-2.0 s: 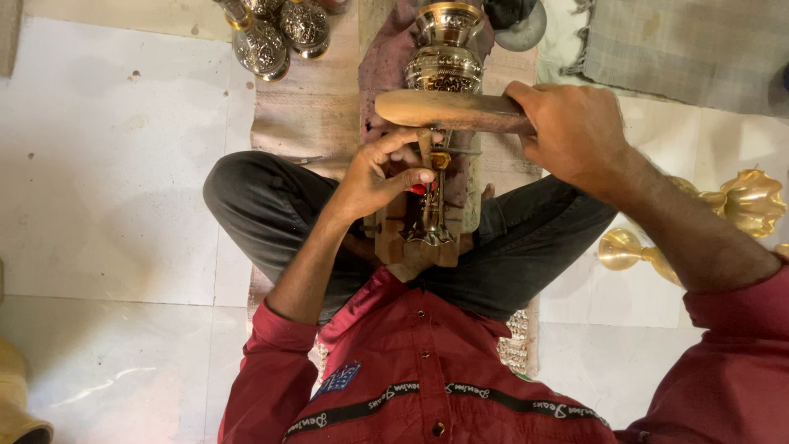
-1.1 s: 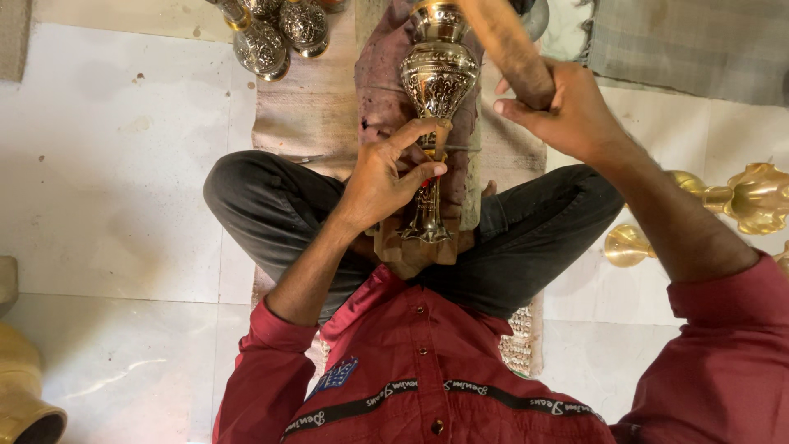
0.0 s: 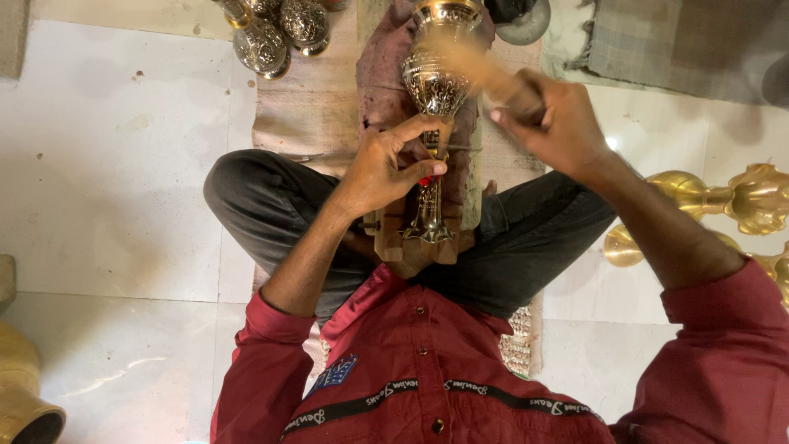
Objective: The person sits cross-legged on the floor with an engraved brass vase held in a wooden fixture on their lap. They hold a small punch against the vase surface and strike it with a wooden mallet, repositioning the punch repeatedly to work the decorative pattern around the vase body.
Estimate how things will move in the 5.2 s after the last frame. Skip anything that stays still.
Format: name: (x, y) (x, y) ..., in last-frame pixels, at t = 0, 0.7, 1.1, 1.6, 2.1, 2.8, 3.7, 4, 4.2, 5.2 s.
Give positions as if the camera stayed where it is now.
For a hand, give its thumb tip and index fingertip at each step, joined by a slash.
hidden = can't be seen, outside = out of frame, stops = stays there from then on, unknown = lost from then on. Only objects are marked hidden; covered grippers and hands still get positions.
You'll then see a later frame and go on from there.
wooden mallet: (503, 85) (508, 86) (497, 110) (504, 136) (561, 108) (562, 129) (573, 133) (567, 139) (544, 159) (575, 126)
small metal punch: (443, 146) (444, 146) (437, 134) (450, 148) (451, 148) (452, 150) (454, 150) (455, 147) (448, 152) (449, 162)
left hand: (443, 167)/(449, 122) (448, 166)/(458, 123) (439, 156)/(443, 109) (447, 169)/(463, 134) (449, 169)/(461, 125) (448, 170)/(462, 132) (450, 170)/(472, 134) (450, 168)/(468, 136) (442, 172)/(455, 133) (446, 180)/(462, 144)
right hand: (500, 119)/(507, 98) (502, 123)/(513, 104) (502, 143)/(521, 110) (521, 167)/(514, 117) (555, 152)/(560, 107) (574, 152)/(566, 110) (589, 160)/(583, 112) (575, 168)/(569, 123) (555, 184)/(544, 144) (582, 161)/(582, 102)

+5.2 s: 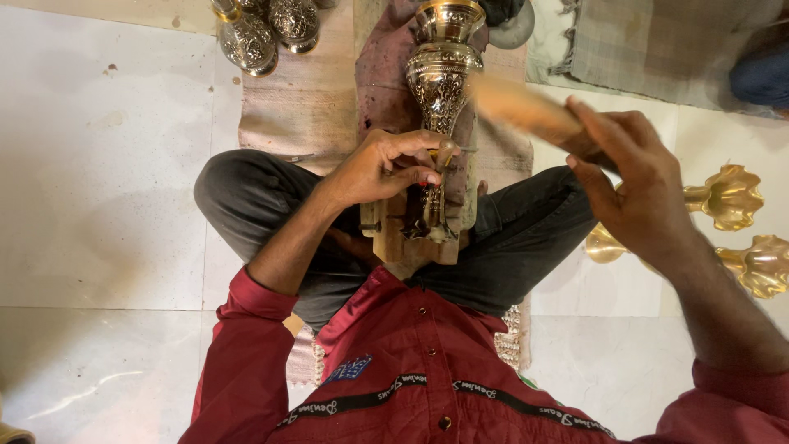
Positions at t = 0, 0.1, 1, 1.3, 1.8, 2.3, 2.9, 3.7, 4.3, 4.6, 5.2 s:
wooden mallet: (567, 128) (566, 139) (582, 136) (580, 126) (575, 136) (573, 144) (517, 152) (508, 119) (530, 117) (516, 123) (544, 126)
small metal punch: (441, 163) (442, 163) (445, 163) (448, 164) (447, 162) (446, 162) (413, 156) (396, 170) (390, 176) stops
left hand: (438, 181)/(455, 145) (439, 181)/(455, 148) (439, 178)/(459, 148) (437, 179)/(461, 154) (438, 174)/(467, 147) (438, 177)/(460, 151) (421, 168)/(411, 135) (400, 177)/(387, 146) (401, 181)/(387, 166) stops
right hand: (573, 163)/(574, 105) (580, 151)/(553, 123) (597, 142)/(575, 119) (590, 158)/(591, 96) (596, 166)/(585, 119) (588, 159)/(569, 127) (530, 177)/(519, 134) (527, 138)/(485, 113) (537, 132)/(492, 106) (531, 138)/(500, 104) (553, 136)/(512, 117)

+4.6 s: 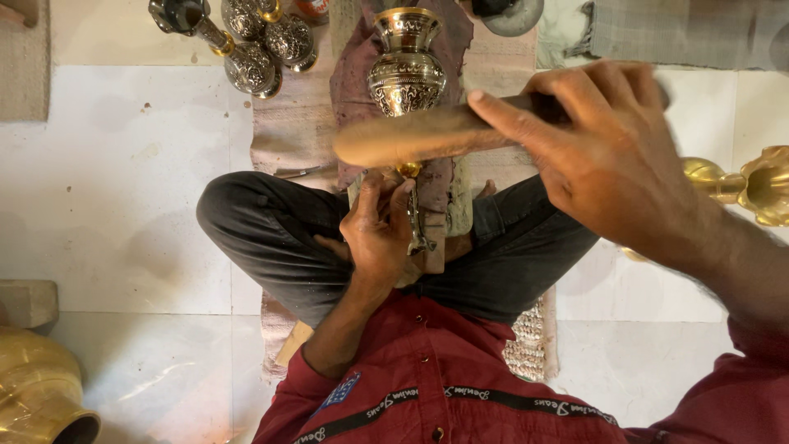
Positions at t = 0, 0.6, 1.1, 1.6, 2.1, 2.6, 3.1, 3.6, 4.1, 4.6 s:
wooden mallet: (499, 122) (534, 121) (496, 122) (517, 123) (513, 119) (510, 129) (537, 141) (525, 138) (537, 126) (517, 146)
small metal punch: (393, 181) (395, 183) (396, 175) (401, 177) (408, 175) (410, 176) (410, 182) (410, 178) (412, 174) (410, 169)
left hand: (406, 187)/(389, 173) (404, 185)/(392, 169) (405, 184)/(386, 149) (412, 187)/(398, 161) (407, 188)/(402, 160) (404, 194)/(405, 166) (404, 193)/(405, 166) (404, 192)/(403, 159) (411, 191)/(403, 160) (415, 190)/(409, 152)
right hand: (520, 136)/(477, 105) (547, 130)/(495, 116) (525, 151)/(495, 101) (541, 141)/(504, 106) (550, 157)/(530, 101) (547, 162)/(523, 110) (564, 146)/(519, 130) (561, 149)/(527, 122) (551, 155)/(554, 96) (537, 159)/(513, 129)

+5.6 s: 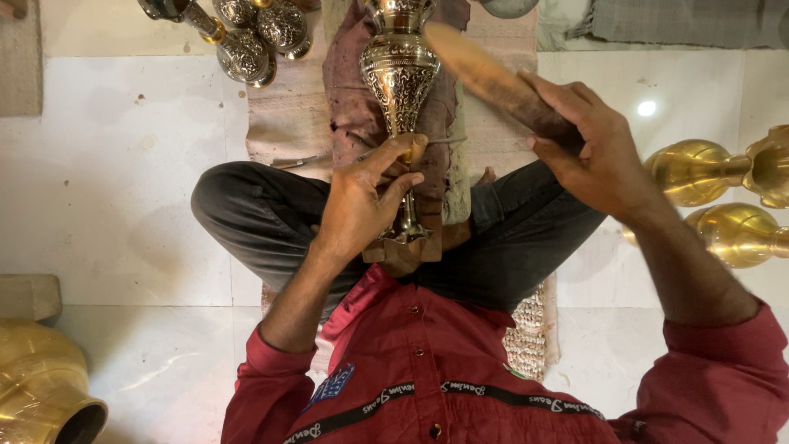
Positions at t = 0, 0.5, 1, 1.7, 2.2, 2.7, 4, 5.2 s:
wooden mallet: (528, 105) (515, 124) (526, 112) (529, 121) (553, 104) (554, 107) (534, 110) (550, 100)
right hand: (531, 145)/(529, 76) (539, 157)/(522, 106) (536, 150)/(533, 89) (548, 148)/(537, 99) (543, 147)/(555, 87) (540, 143)/(551, 112) (555, 122)/(526, 91) (541, 134)/(552, 71)

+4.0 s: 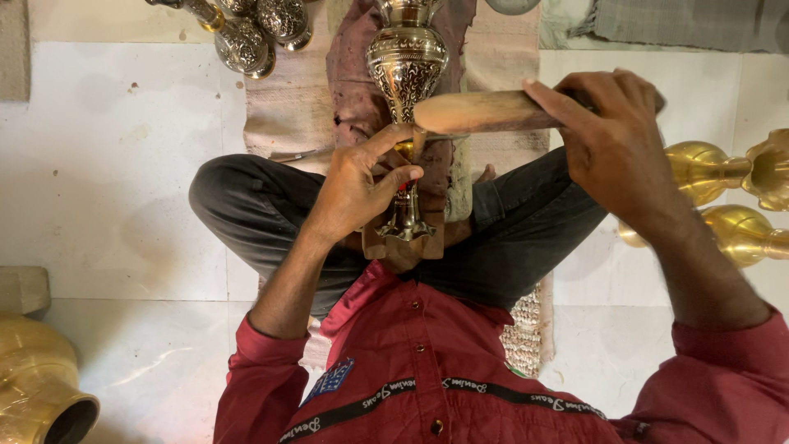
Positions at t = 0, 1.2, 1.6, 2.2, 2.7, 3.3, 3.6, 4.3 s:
wooden mallet: (536, 109) (553, 99) (579, 77) (492, 187) (441, 246) (415, 248) (434, 243) (513, 130)
small metal punch: (418, 150) (422, 150) (423, 150) (323, 144) (358, 157) (347, 129) (358, 139) (425, 142)
engraved brass vase: (407, 88) (407, 88) (407, 88) (407, 88) (411, 88) (412, 73) (414, 74) (425, 73)
left hand: (420, 172)/(420, 135) (419, 171)/(428, 133) (419, 171)/(428, 129) (340, 154)/(309, 123) (378, 164)/(346, 144) (364, 135)/(328, 116) (374, 142)/(345, 120) (422, 162)/(438, 125)
right hand: (557, 122)/(530, 89) (543, 133)/(556, 70) (552, 129)/(562, 79) (470, 212)/(482, 195) (433, 237)/(437, 214) (420, 210)/(424, 214) (428, 220)/(435, 209) (532, 162)/(522, 102)

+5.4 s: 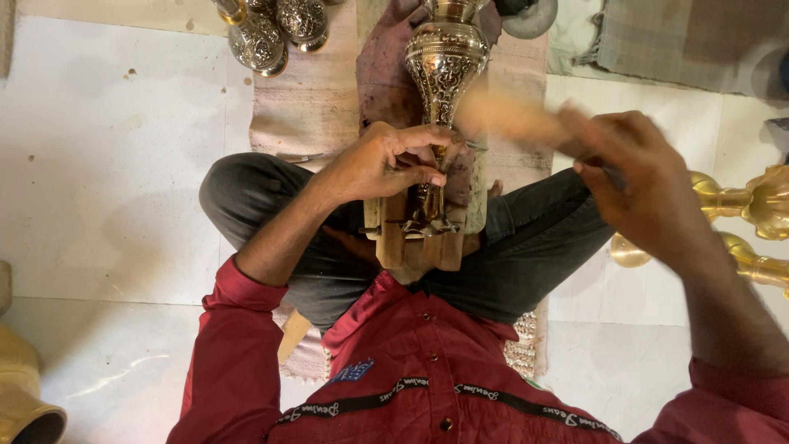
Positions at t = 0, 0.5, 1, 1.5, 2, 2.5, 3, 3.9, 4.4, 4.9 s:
wooden mallet: (557, 132) (560, 139) (581, 143) (578, 140) (612, 140) (534, 172) (600, 168) (600, 189) (521, 186) (545, 169)
small metal punch: (448, 160) (451, 161) (453, 161) (454, 162) (454, 163) (463, 177) (464, 181) (466, 181) (457, 144) (469, 161)
left hand: (443, 182)/(461, 141) (442, 185)/(462, 148) (443, 183)/(465, 146) (442, 177)/(470, 146) (440, 179)/(471, 156) (447, 195)/(472, 158) (443, 190)/(478, 160) (442, 191)/(479, 166) (446, 172)/(470, 133) (449, 185)/(479, 152)
right hand: (580, 172)/(568, 115) (582, 170)/(567, 129) (605, 161)/(587, 129) (600, 169)/(603, 114) (593, 173)/(627, 118) (554, 203)/(545, 156) (589, 196)/(610, 148) (597, 208)/(624, 176) (534, 220)/(541, 175) (560, 204)/(564, 160)

